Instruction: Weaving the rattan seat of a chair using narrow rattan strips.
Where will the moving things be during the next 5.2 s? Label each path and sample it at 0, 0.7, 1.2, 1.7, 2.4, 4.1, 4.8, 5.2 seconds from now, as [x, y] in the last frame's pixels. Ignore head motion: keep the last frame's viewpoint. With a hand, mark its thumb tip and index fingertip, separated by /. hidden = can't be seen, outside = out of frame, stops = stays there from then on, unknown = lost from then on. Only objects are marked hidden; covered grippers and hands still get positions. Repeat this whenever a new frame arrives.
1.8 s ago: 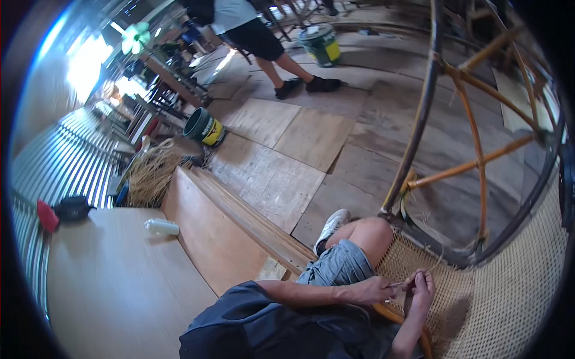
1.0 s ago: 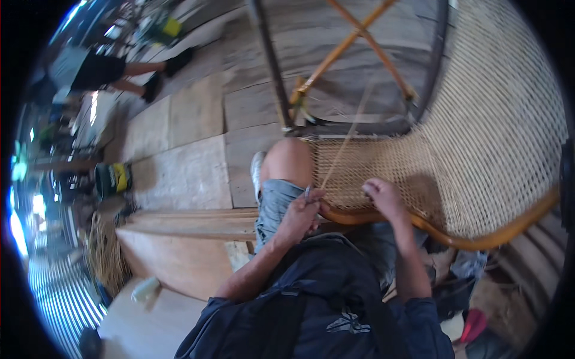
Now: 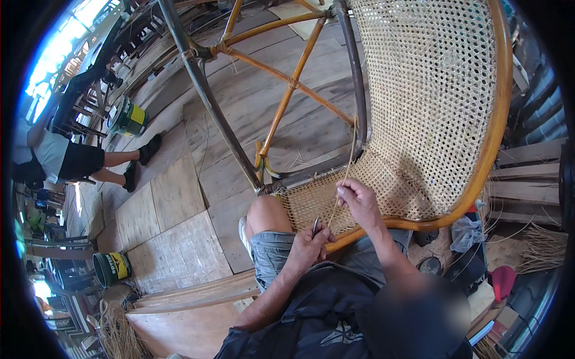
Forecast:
thin rattan strip: [348, 171] [331, 220] [327, 217] [337, 200] [346, 198] [339, 201] [346, 207] [346, 206]
small metal blade tool: [315, 226] [319, 229] [316, 225] [294, 221] [282, 184] hidden hidden hidden
left hand: [326, 231]/[330, 234] [321, 234]/[318, 229] [320, 228]/[317, 226] [300, 223]/[305, 222] [278, 173]/[284, 177] [289, 181]/[299, 185] [340, 206]/[336, 203] [341, 211]/[340, 206]
right hand: [338, 191]/[336, 186] [341, 210]/[340, 207] [341, 215]/[339, 214] [349, 210]/[346, 206] [355, 208]/[355, 204] [351, 209]/[349, 205] [355, 212]/[353, 209] [353, 211]/[353, 209]

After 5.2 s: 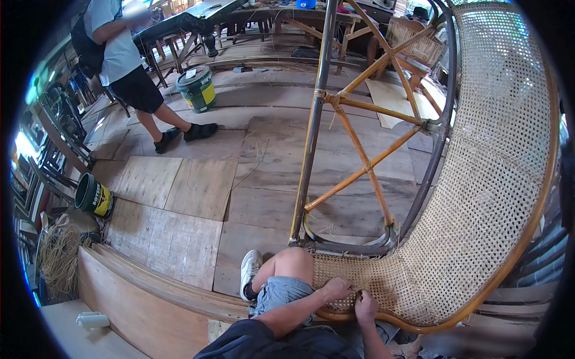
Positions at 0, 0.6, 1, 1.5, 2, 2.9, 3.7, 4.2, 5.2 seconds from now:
left hand: [350, 291]/[350, 287] [348, 293]/[350, 289] [350, 293]/[351, 289] [351, 290]/[350, 288] [352, 291]/[350, 289] [351, 292]/[349, 288] [349, 291]/[349, 288] [349, 291]/[349, 288] outside

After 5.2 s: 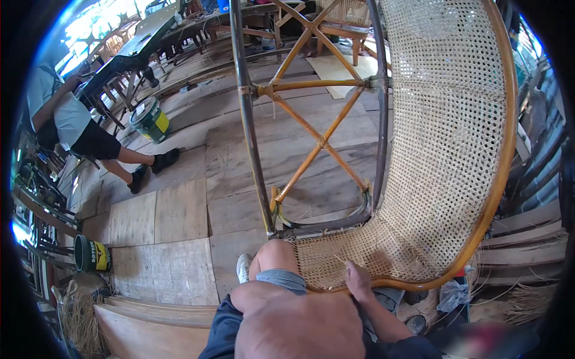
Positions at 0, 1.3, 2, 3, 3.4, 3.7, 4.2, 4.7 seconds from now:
thin rattan strip: [341, 260] [350, 266] [349, 246] [347, 232] [349, 233] hidden hidden hidden
left hand: outside [345, 267]/[344, 264] [336, 268]/[331, 266] [335, 232]/[333, 233] [339, 231]/[337, 229] [341, 230]/[340, 229] stops
right hand: [348, 269]/[349, 267] [354, 271]/[352, 265] [362, 233]/[363, 235] [354, 234]/[354, 232] [353, 234]/[353, 233] [352, 232]/[350, 232] [351, 231]/[348, 229] [341, 232]/[342, 228]

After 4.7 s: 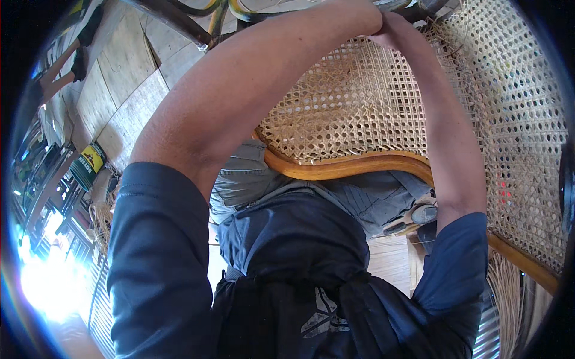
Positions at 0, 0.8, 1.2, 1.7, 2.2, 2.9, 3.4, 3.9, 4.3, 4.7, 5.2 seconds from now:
thin rattan strip: hidden [353, 34] [357, 31] [360, 32] [352, 38] [359, 35] [367, 35] [369, 38] [350, 35] [328, 38] [324, 44]
left hand: [361, 23]/[353, 17] [327, 39]/[320, 36] [333, 35]/[327, 34] [340, 42]/[329, 40] [322, 48]/[316, 52] [330, 38]/[330, 36] [343, 35]/[341, 35] [347, 38]/[344, 39] [322, 28]/[311, 25] [284, 45]/[270, 47] [290, 53]/[275, 52]
right hand: [358, 27]/[361, 20] [372, 29]/[373, 31] [376, 22]/[373, 26] [383, 29]/[378, 31] [382, 10]/[384, 9] [373, 36]/[379, 37] [378, 36]/[382, 37] [375, 38]/[381, 39] [370, 37]/[365, 23] [370, 36]/[364, 21] [349, 24]/[354, 16]

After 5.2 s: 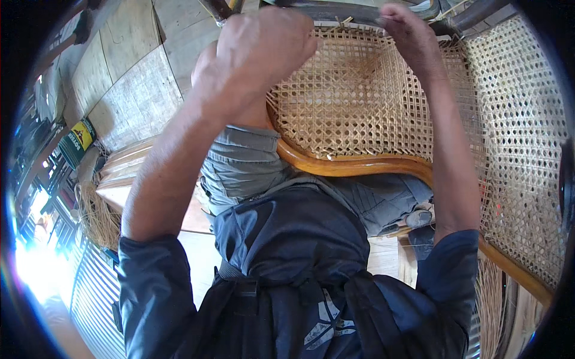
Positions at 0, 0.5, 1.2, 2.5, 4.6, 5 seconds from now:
thin rattan strip: [352, 38] [375, 39] [380, 40] [343, 35] [374, 44] [348, 62]
small metal blade tool: hidden hidden hidden hidden [345, 51] [305, 108]
left hand: [317, 41]/[298, 38] [349, 27]/[343, 26] [358, 36]/[355, 35] [297, 39]/[284, 35] [338, 63]/[327, 70] [299, 117]/[288, 120]
right hand: [374, 22]/[379, 15] [383, 41]/[388, 40] [387, 42]/[391, 43] [381, 42]/[380, 33] [400, 33]/[406, 24] [393, 33]/[398, 14]

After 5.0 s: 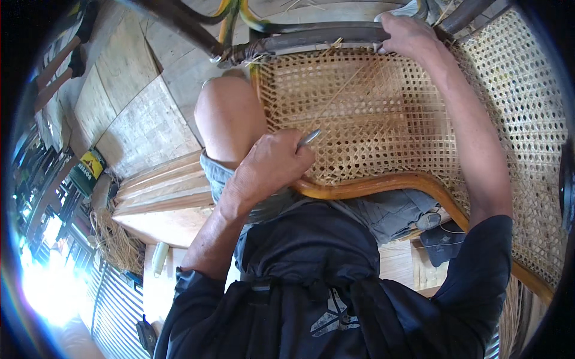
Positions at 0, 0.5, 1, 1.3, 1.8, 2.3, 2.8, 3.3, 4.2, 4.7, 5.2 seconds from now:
thin rattan strip: [346, 87] [337, 99] [329, 103] [356, 76] [339, 97] [348, 90] [348, 90] [348, 90] [353, 71] [400, 36] [416, 19]
small metal blade tool: [309, 137] [286, 161] [279, 159] [279, 159] [238, 145] hidden hidden hidden [318, 73] [354, 53] [360, 52]
round metal tin lid: [429, 222] [429, 222] [429, 222] [429, 222] [429, 222] [429, 222] [427, 232] [300, 220] [342, 81] [366, 47] [378, 32]
small dark pad: hidden hidden hidden hidden hidden hidden hidden [339, 82] [378, 69] hidden hidden
left hand: [304, 148]/[295, 150] [281, 163]/[272, 169] [277, 166]/[270, 166] [275, 165]/[269, 163] [257, 158]/[255, 162] [298, 213]/[302, 207] [387, 249]/[378, 231] [288, 216]/[290, 190] [333, 82]/[328, 70] [349, 54]/[350, 35] [379, 57]/[380, 59]
right hand: [388, 45]/[390, 25] [390, 38]/[394, 24] [399, 27]/[398, 12] [370, 112]/[371, 104] [391, 205]/[393, 199] [432, 216]/[439, 217] [437, 230]/[439, 224] [346, 84]/[342, 77] [377, 64]/[375, 60] [365, 58]/[358, 47] [383, 39]/[384, 31]

